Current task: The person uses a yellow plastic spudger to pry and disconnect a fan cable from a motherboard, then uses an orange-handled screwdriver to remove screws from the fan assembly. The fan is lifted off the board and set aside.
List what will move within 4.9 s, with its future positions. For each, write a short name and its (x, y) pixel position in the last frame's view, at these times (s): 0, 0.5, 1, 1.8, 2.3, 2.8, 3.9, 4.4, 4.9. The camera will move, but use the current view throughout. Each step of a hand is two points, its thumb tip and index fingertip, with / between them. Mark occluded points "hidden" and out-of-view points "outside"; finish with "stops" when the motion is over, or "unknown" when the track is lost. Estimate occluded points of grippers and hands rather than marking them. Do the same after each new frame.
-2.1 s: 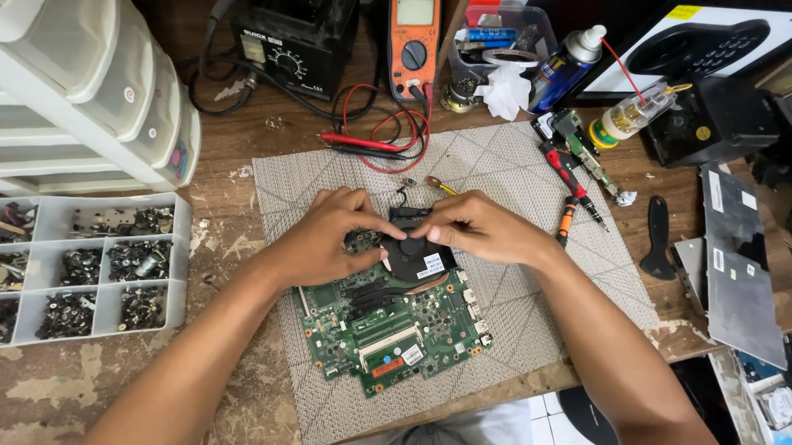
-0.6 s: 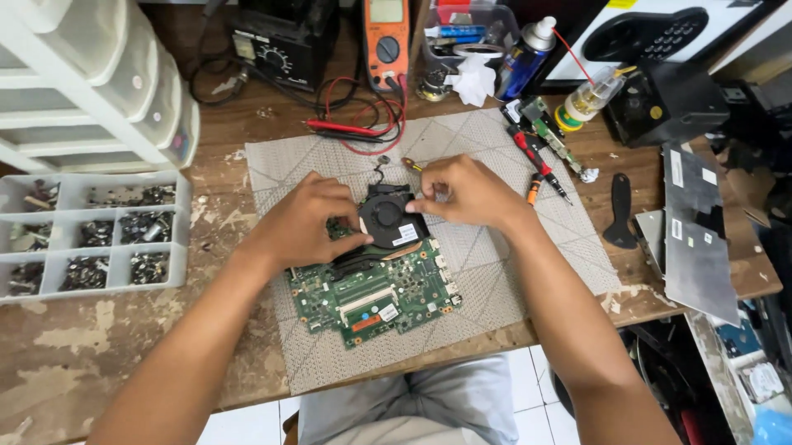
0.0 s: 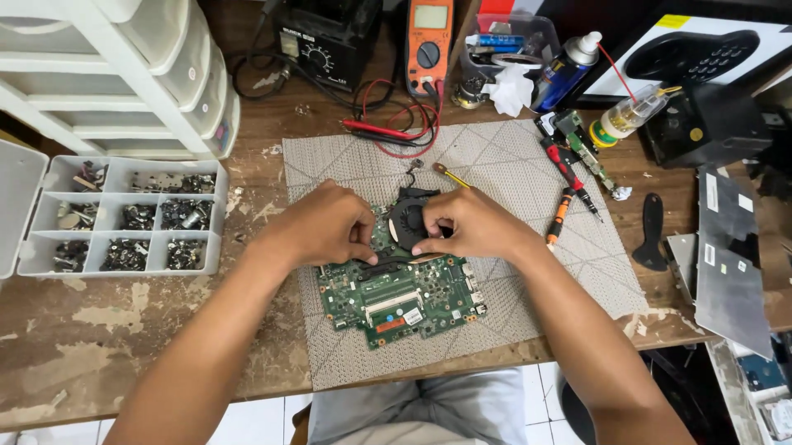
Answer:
orange-handled screwdriver: (558, 218) (558, 218) (558, 218) (573, 212) (562, 200) (425, 199) (412, 212) (415, 220) hidden
left hand: (371, 260)/(364, 256) (383, 261)/(372, 261) (427, 244)/(418, 239) (564, 229)/(563, 215) (548, 222)/(554, 191) (411, 190)/(408, 200) (389, 252)/(384, 225) (408, 231)/(397, 195) (429, 221)/(439, 202)
right hand: (418, 252)/(437, 243) (417, 253)/(434, 243) (430, 251)/(444, 246) (548, 239)/(557, 240) (524, 249)/(529, 226) (404, 228)/(401, 215) (395, 238)/(403, 232) (400, 244)/(390, 235) (403, 245)/(402, 241)

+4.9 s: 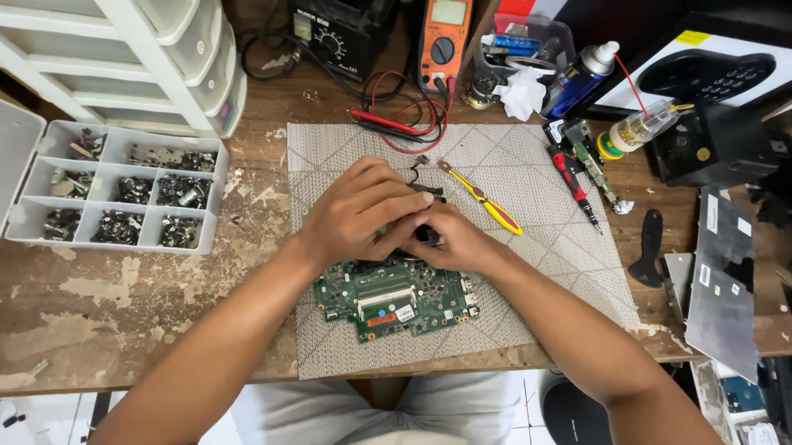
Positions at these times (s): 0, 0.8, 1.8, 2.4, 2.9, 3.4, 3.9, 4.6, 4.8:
green motherboard with black fan: (391, 276) (391, 276) (399, 259) (430, 227) (430, 222) stops
left hand: (426, 217)/(438, 199) (430, 222)/(441, 215) (420, 208)/(429, 186) (442, 172)/(466, 134) (435, 177)/(462, 134) (410, 175)/(445, 144) (420, 210)/(441, 182) (426, 214)/(446, 155) (423, 214)/(439, 170)
right hand: (398, 240)/(397, 236) (394, 238)/(407, 245) (407, 238)/(416, 224) (437, 199)/(443, 187) (440, 184)/(435, 177) (431, 186)/(445, 177) (438, 195)/(474, 145) (445, 189)/(482, 146) (449, 192)/(482, 152)

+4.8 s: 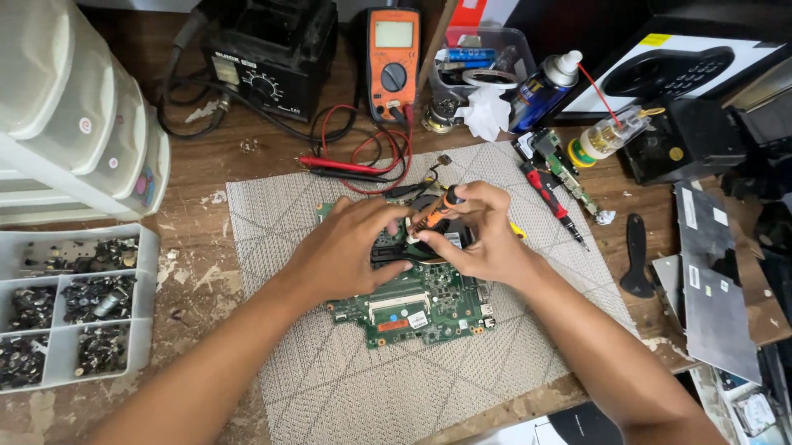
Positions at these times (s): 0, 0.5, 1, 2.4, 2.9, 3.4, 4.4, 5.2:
left hand: (401, 268)/(411, 215) (401, 268)/(405, 236) (398, 267)/(400, 242) stops
right hand: (426, 238)/(458, 194) (423, 230)/(453, 194) (429, 234)/(468, 200) (414, 237)/(456, 206) (414, 244)/(444, 213) (409, 239)/(442, 198) (421, 242)/(447, 199) (415, 241)/(443, 202)

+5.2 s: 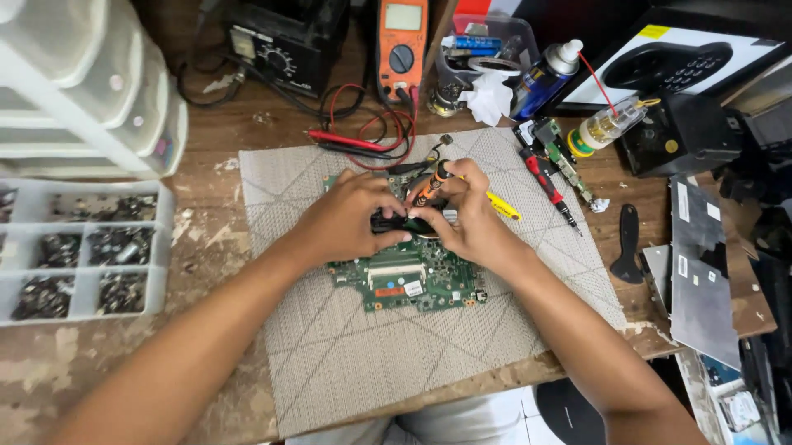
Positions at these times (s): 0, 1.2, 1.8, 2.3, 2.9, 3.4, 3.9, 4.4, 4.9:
orange-handled screwdriver: (428, 190) (440, 190) (428, 190) (423, 195) (420, 202) (416, 211) (403, 214) stops
left hand: (400, 238)/(402, 217) (398, 230)/(401, 216) (398, 231)/(406, 215) (397, 231)/(403, 215) (400, 230)/(399, 218) (392, 207)/(398, 194) (379, 226)/(399, 209) (369, 198)/(377, 184) (360, 236)/(378, 176)
right hand: (415, 213)/(443, 176) (427, 211)/(471, 157) (411, 209)/(433, 158) (420, 213)/(430, 166) (410, 218)/(421, 179) (403, 232)/(442, 178) (393, 235)/(424, 186) (392, 235)/(421, 185) (390, 234)/(416, 186)

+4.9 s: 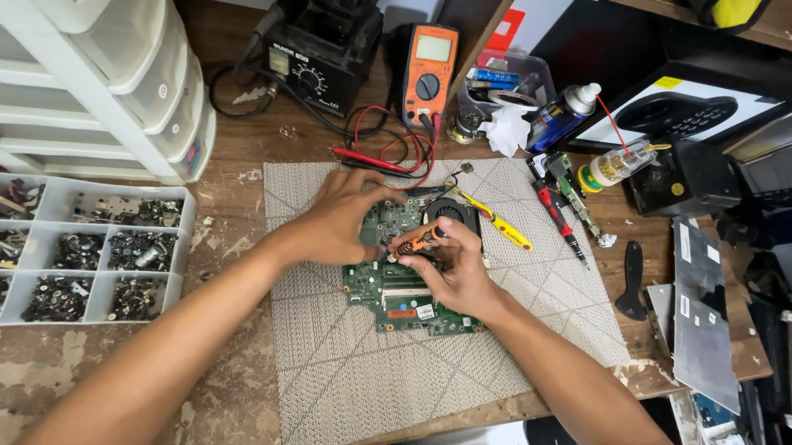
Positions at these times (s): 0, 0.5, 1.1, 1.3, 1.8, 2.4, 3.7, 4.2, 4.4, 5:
left hand: (377, 257)/(398, 199) (376, 263)/(399, 203) (377, 262)/(399, 204) (376, 263)/(399, 204) (377, 261)/(403, 202) (377, 262)/(402, 206) (379, 269)/(398, 226) (386, 273)/(388, 257) stops
right hand: (407, 257)/(440, 213) (406, 258)/(439, 212) (407, 257)/(439, 210) (406, 258)/(439, 210) (404, 258)/(424, 219) (395, 261)/(415, 220) (405, 261)/(422, 220) (414, 255)/(443, 226) (398, 266)/(423, 240) (394, 261)/(419, 238)

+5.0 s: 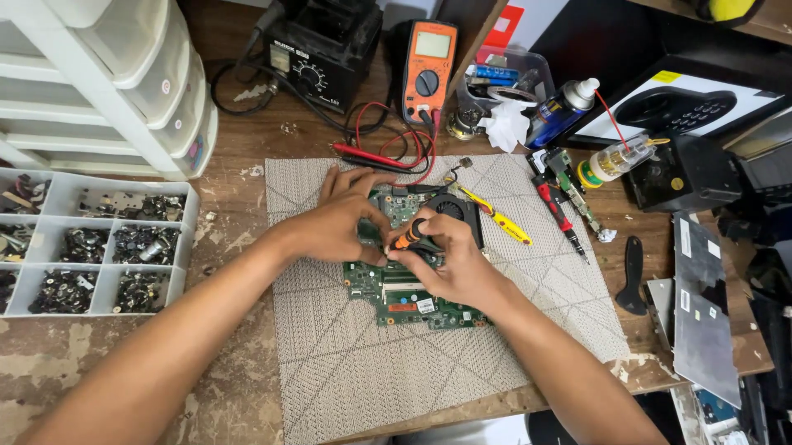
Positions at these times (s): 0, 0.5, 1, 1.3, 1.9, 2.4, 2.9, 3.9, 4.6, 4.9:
right hand: (396, 254)/(420, 231) (403, 250)/(426, 223) (400, 251)/(419, 225) (397, 253)/(415, 226) (399, 255)/(427, 226) (402, 252)/(424, 229) (397, 251)/(422, 219) (394, 255)/(411, 226) (394, 259)/(403, 224) (400, 253)/(421, 219)

